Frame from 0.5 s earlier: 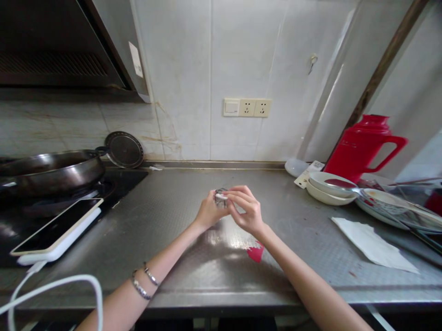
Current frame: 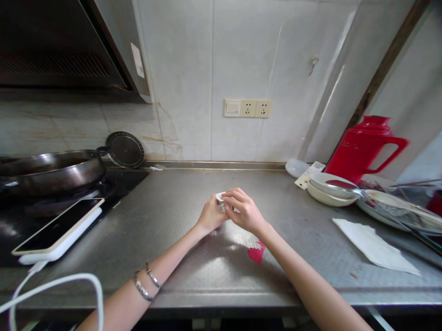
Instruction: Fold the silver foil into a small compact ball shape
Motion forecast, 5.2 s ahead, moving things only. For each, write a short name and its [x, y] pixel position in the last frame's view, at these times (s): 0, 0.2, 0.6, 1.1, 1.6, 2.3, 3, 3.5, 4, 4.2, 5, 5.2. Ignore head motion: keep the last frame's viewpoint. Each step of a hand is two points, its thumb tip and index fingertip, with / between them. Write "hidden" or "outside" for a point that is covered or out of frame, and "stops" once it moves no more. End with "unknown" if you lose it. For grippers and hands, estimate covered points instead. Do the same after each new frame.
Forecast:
small folded white wipe: [220, 197] [219, 201] [220, 198] [227, 191] [232, 190] [226, 185] [229, 184] [230, 186] [227, 192] [226, 194] [230, 189] [226, 192]
left hand: [232, 211]/[228, 199] [233, 211]/[228, 201] [234, 210]/[225, 199] [236, 208]/[226, 195] [234, 207]/[224, 195] [232, 197]/[228, 197] [235, 215]/[221, 183] [237, 216]/[225, 189] [236, 220]/[228, 193] stops
right hand: [226, 204]/[218, 203] [226, 207]/[219, 208] [230, 203]/[224, 204] [233, 198]/[226, 198] [240, 193]/[235, 196] [225, 215]/[222, 187] [225, 206]/[226, 186] [234, 189]/[229, 191] [232, 193]/[227, 199] [232, 196]/[224, 198] [235, 194]/[226, 192] [232, 196]/[223, 193]

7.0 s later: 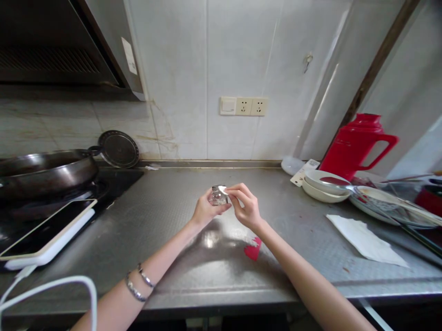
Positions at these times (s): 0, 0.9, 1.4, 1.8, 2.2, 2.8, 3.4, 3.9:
small folded white wipe: [223, 189] [217, 193] [216, 203] [227, 184] [220, 192] [219, 197] [219, 184] [228, 182]
left hand: [232, 205]/[224, 192] [233, 214]/[224, 196] [228, 210]/[220, 195] [230, 203]/[222, 194] [233, 209]/[224, 195] [228, 203]/[220, 194] [227, 196]/[224, 195] [229, 208]/[214, 182]
right hand: [232, 196]/[224, 194] [227, 198]/[217, 196] [224, 208]/[214, 208] [235, 189]/[227, 189] [226, 199]/[218, 198] [227, 198]/[221, 199] [222, 214]/[218, 185] [220, 208]/[223, 183]

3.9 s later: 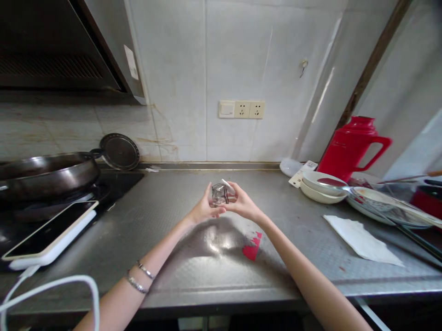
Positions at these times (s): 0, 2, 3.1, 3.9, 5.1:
small folded white wipe: [226, 183] [224, 189] [224, 189] [213, 199] [217, 192]
left hand: [227, 208]/[213, 183] [229, 212]/[219, 191] [229, 211]/[219, 195] stops
right hand: [219, 208]/[221, 185] [232, 190]/[226, 194] [230, 195]/[223, 193] [225, 207]/[213, 202] [228, 196]/[217, 196]

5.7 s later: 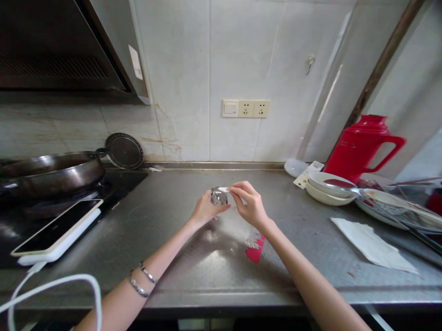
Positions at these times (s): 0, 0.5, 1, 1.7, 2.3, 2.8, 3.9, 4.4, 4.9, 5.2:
small shiny clear glass cup: [219, 197] [218, 196] [220, 200] [220, 201] [221, 199] [223, 203] [222, 205] [222, 203] stops
small folded white wipe: [224, 189] [213, 202] [224, 187] [219, 189] [224, 187] [228, 187] [216, 194] [219, 191] [214, 200] [224, 186]
left hand: [229, 206]/[220, 195] [225, 210]/[219, 200] [231, 205]/[224, 200] [228, 197]/[225, 204] [231, 216]/[220, 185] [232, 220]/[223, 187] [232, 218]/[225, 191] [233, 215]/[226, 193] unknown
right hand: [233, 195]/[224, 193] [226, 208]/[213, 207] [232, 192]/[226, 191] [220, 215]/[218, 189] [221, 203]/[220, 189] [232, 188]/[228, 191] [227, 200]/[215, 196] [231, 201]/[217, 194] [228, 208]/[211, 202] [235, 195]/[224, 189]

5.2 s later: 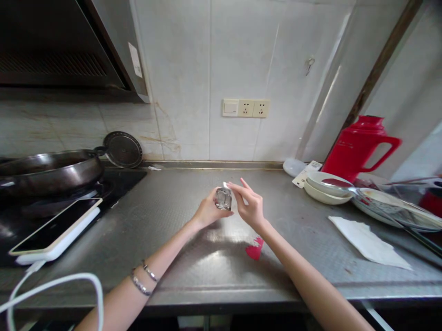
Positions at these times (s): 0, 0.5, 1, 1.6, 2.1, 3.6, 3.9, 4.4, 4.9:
small folded white wipe: [225, 185] [224, 187] [226, 185] [220, 190] [218, 196] [223, 187] [223, 187] [230, 184] [221, 179]
left hand: [233, 214]/[225, 191] [233, 208]/[225, 192] [235, 211]/[228, 199] [234, 209]/[227, 201] [231, 207]/[228, 204] [232, 203]/[226, 205] [232, 200]/[225, 203] [229, 196]/[223, 200] [226, 192]/[222, 197]
right hand: [236, 194]/[225, 188] [233, 195]/[224, 190] [236, 190]/[226, 188] [231, 197]/[220, 193] [232, 202]/[218, 199] [233, 195]/[225, 187] [232, 196]/[223, 188] [238, 189]/[231, 186] [224, 207]/[222, 180]

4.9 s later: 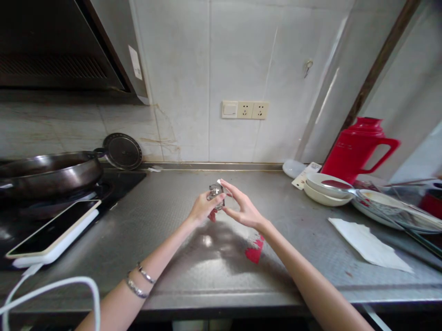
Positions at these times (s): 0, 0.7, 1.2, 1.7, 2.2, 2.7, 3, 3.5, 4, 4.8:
small shiny clear glass cup: [217, 196] [221, 196] [218, 199] [222, 205] [221, 203] [212, 193] [219, 198] [217, 197] [219, 199] hidden
small folded white wipe: [220, 181] [226, 181] [222, 185] [219, 190] [216, 195] [208, 204] [221, 187] [219, 193] [221, 189] [218, 193]
left hand: [225, 194]/[221, 199] [225, 212]/[225, 190] [229, 214]/[219, 186] [231, 222]/[223, 191] [231, 215]/[222, 191] [222, 206]/[213, 188] [231, 210]/[220, 193] stops
right hand: [223, 209]/[221, 182] [220, 205]/[227, 177] [224, 195]/[220, 185] [230, 195]/[220, 190] [229, 202]/[215, 195] [224, 211]/[207, 205] [232, 195]/[223, 189] [230, 198]/[220, 196] [230, 196]/[221, 192] [225, 202]/[215, 196]

